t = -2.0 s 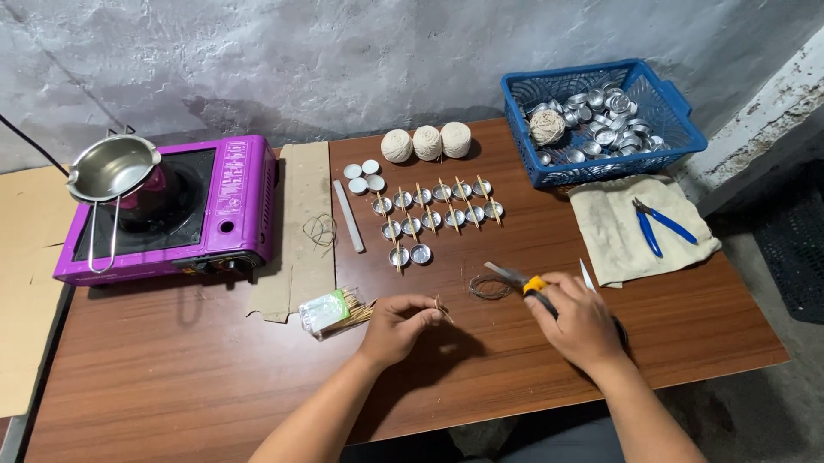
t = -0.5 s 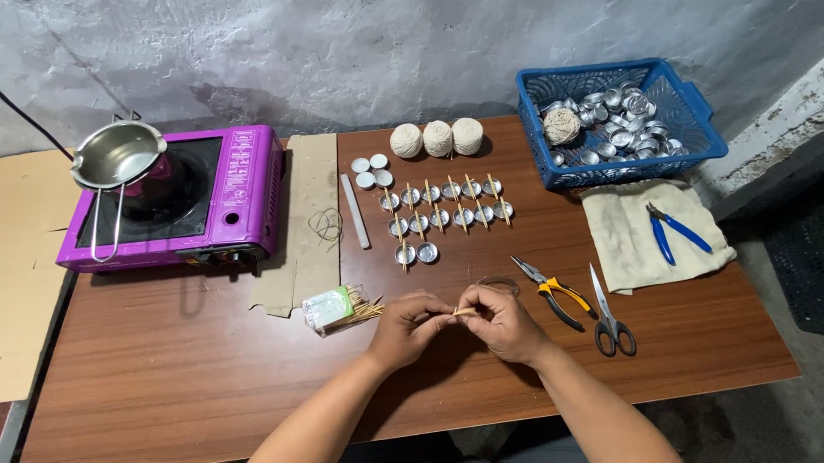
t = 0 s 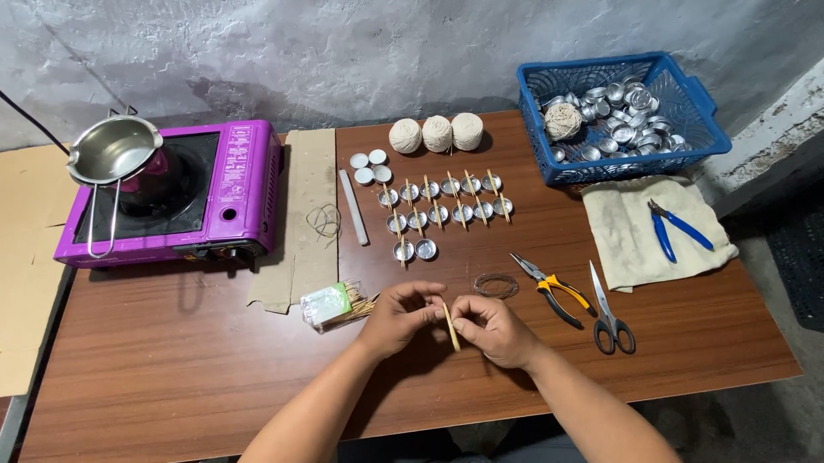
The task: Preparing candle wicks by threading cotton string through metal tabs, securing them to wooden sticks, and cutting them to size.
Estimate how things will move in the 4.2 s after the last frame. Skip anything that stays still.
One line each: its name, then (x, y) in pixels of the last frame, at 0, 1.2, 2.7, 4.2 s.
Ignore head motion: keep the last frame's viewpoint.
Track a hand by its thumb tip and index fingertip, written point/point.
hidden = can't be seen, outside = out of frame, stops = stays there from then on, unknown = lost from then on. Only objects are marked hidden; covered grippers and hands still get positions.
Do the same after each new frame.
pair of wooden sticks with wick: (451, 327) (456, 323) (457, 302) (457, 307)
left hand: (445, 311)/(443, 287) (441, 315)/(447, 311) (459, 315)/(458, 306) (457, 317)/(459, 313)
right hand: (449, 326)/(452, 334) (449, 318)/(453, 320) (462, 302)/(465, 306) (460, 298)/(450, 301)

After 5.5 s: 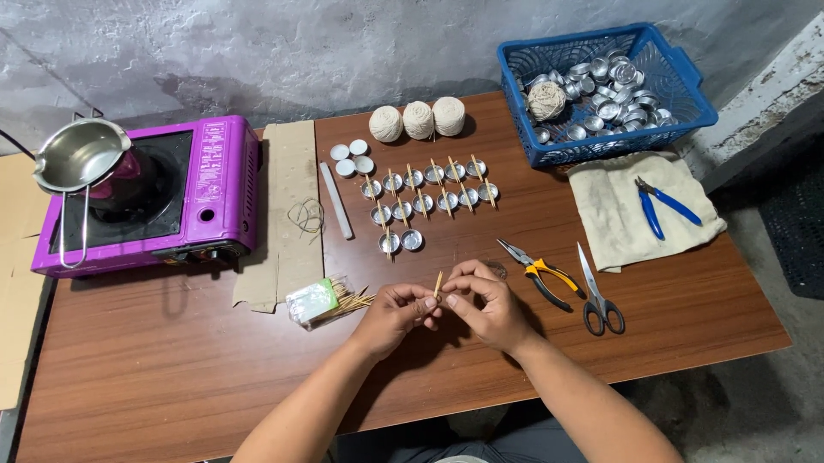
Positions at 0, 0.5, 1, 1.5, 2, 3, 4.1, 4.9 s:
black-handled scissors: (596, 296) (596, 296) (596, 296) (596, 296) (596, 296) (619, 304) (461, 343) (453, 343)
pair of wooden sticks with wick: (436, 287) (437, 286) (439, 284) (442, 286) (440, 287) (424, 278) (416, 279) (429, 289)
left hand: (439, 299)/(443, 297) (439, 297)/(424, 293) (441, 296)/(418, 297) (438, 299)/(430, 291) (438, 300)/(440, 294) (419, 296)/(418, 291) (413, 297)/(406, 290) (423, 305)/(413, 301)
right hand: (447, 300)/(443, 293) (440, 300)/(436, 300) (439, 294)/(439, 300) (439, 294)/(436, 294) (447, 288)/(443, 287) (617, 336)/(624, 319) (480, 369)/(445, 365) (454, 366)/(437, 360)

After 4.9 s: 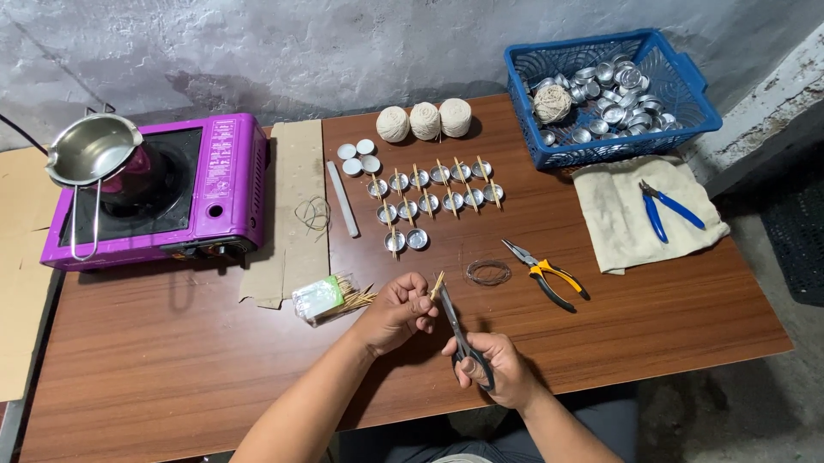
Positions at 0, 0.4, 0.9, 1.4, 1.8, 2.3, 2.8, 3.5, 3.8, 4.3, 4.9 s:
black-handled scissors: (461, 340) (468, 334) (613, 291) (601, 294) stops
pair of wooden sticks with wick: (436, 287) (434, 284) (432, 273) (429, 275) (431, 276) (424, 273) (424, 274) (424, 273) (425, 273) (418, 263) (412, 261)
aluminium tealight cup: hidden hidden hidden hidden hidden hidden (583, 132) (587, 126) (581, 103) (445, 236) (441, 234)
left hand: (430, 303)/(420, 298) (428, 299)/(419, 296) (431, 293)/(433, 282) (428, 293)/(428, 285) (430, 297)/(432, 290) (425, 294)/(427, 286) (423, 293)/(425, 286) (423, 293)/(426, 285) (424, 294)/(426, 285) (420, 280)/(421, 275) (417, 270)/(419, 269)
right hand: (461, 362)/(444, 357) (457, 350)/(449, 345) (599, 307)/(623, 299) (607, 322)/(616, 314) (616, 130)/(616, 125) (584, 138)/(583, 148) (586, 124)/(586, 130) (590, 123)/(587, 128) (583, 97)/(581, 95) (448, 229)/(447, 224) (409, 286)/(406, 285)

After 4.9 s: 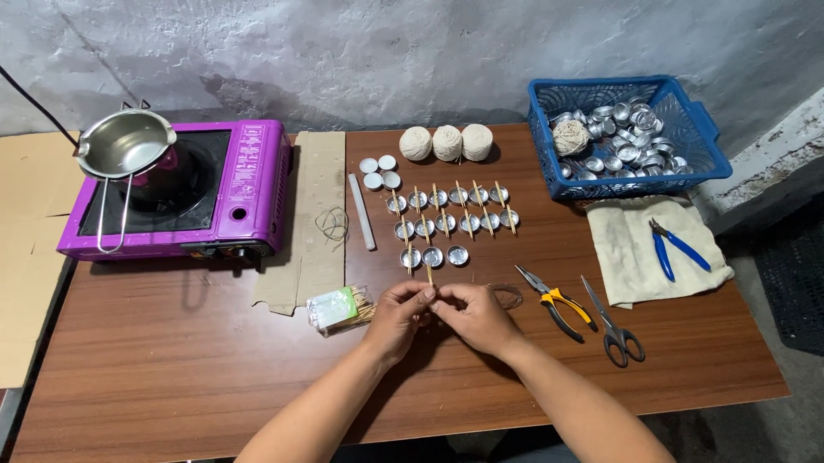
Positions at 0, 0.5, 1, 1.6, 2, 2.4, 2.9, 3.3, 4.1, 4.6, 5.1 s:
pair of wooden sticks with wick: (430, 279) (442, 266) (434, 258) stops
pair of wooden toothpicks: hidden hidden hidden hidden hidden hidden hidden hidden (399, 305) (400, 274) (423, 282)
short piece of cotton wick: hidden hidden hidden hidden hidden hidden (453, 299) (452, 298) (448, 291) (425, 334) (444, 319)
left hand: (433, 288)/(434, 287) (431, 288)/(429, 291) (427, 296)/(415, 301) (429, 298)/(417, 304) (428, 298)/(417, 304) (426, 298)/(416, 303) (378, 275)/(373, 270) (380, 319)/(380, 301) (386, 309)/(388, 308) (401, 278)/(408, 270) (423, 288)/(429, 283)
right hand: (425, 304)/(423, 302) (445, 285)/(443, 291) (441, 274)/(440, 283) (437, 275)/(436, 288) (432, 274)/(432, 288) (433, 279)/(437, 289) (465, 303)/(463, 299) (461, 302)/(471, 305) (459, 296)/(462, 297) (433, 331)/(437, 335) (450, 318)/(456, 316)

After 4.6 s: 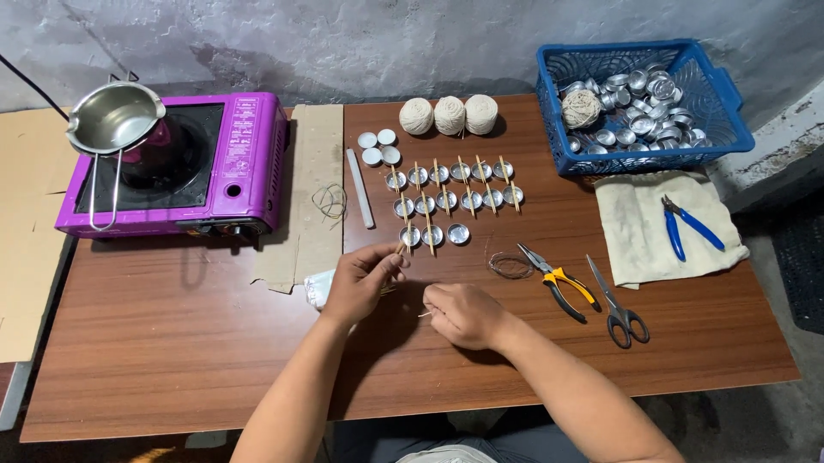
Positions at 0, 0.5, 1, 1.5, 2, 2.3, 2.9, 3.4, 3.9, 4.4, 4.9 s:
pair of wooden toothpicks: (399, 253) (422, 261) (440, 273) (436, 279) (433, 283) (434, 284) (433, 264) (423, 257) (450, 284) stops
short piece of cotton wick: (425, 314) (444, 299) (444, 299) (444, 299) (444, 299) (444, 299) (444, 299) (443, 298) (460, 264) (453, 270) (447, 277)
left hand: (400, 257)/(407, 249) (422, 267)/(429, 262) (442, 279)/(447, 275) (448, 289)/(449, 282) (432, 296)/(439, 290) (431, 294)/(437, 289) (432, 278)/(437, 275) (425, 267)/(427, 266) (449, 297)/(452, 293) (446, 295)/(450, 293) (444, 292)/(446, 292)
right hand: (433, 311)/(437, 314) (450, 298)/(457, 296) (442, 272)/(439, 270) (440, 271)/(436, 271) (437, 286)/(433, 283) (438, 285)/(433, 283) (442, 279)/(436, 268) (449, 298)/(455, 297) (465, 259)/(461, 257) (457, 267)/(449, 267) (452, 273)/(443, 273)

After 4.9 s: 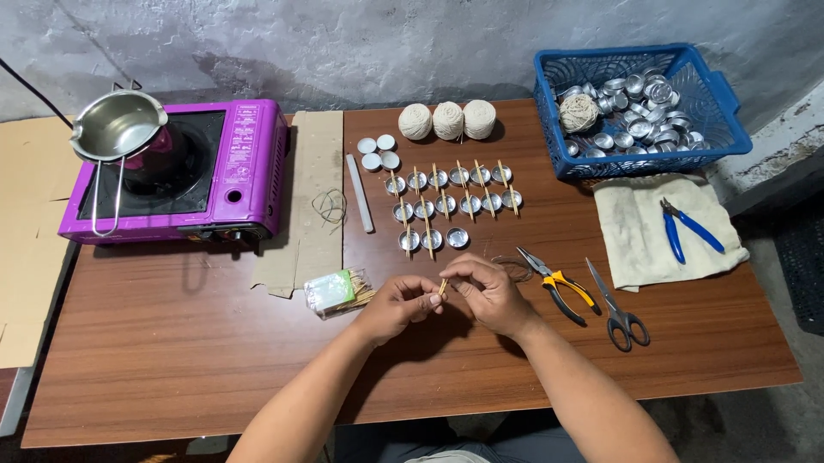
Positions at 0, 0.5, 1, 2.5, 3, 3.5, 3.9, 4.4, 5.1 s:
right hand: (449, 277)/(440, 278) (445, 282)/(440, 258) (446, 276)/(450, 265) (447, 284)/(441, 270) (440, 283)/(433, 281) (447, 287)/(438, 262) (448, 282)/(440, 277) (443, 286)/(447, 278) (447, 279)/(448, 284)

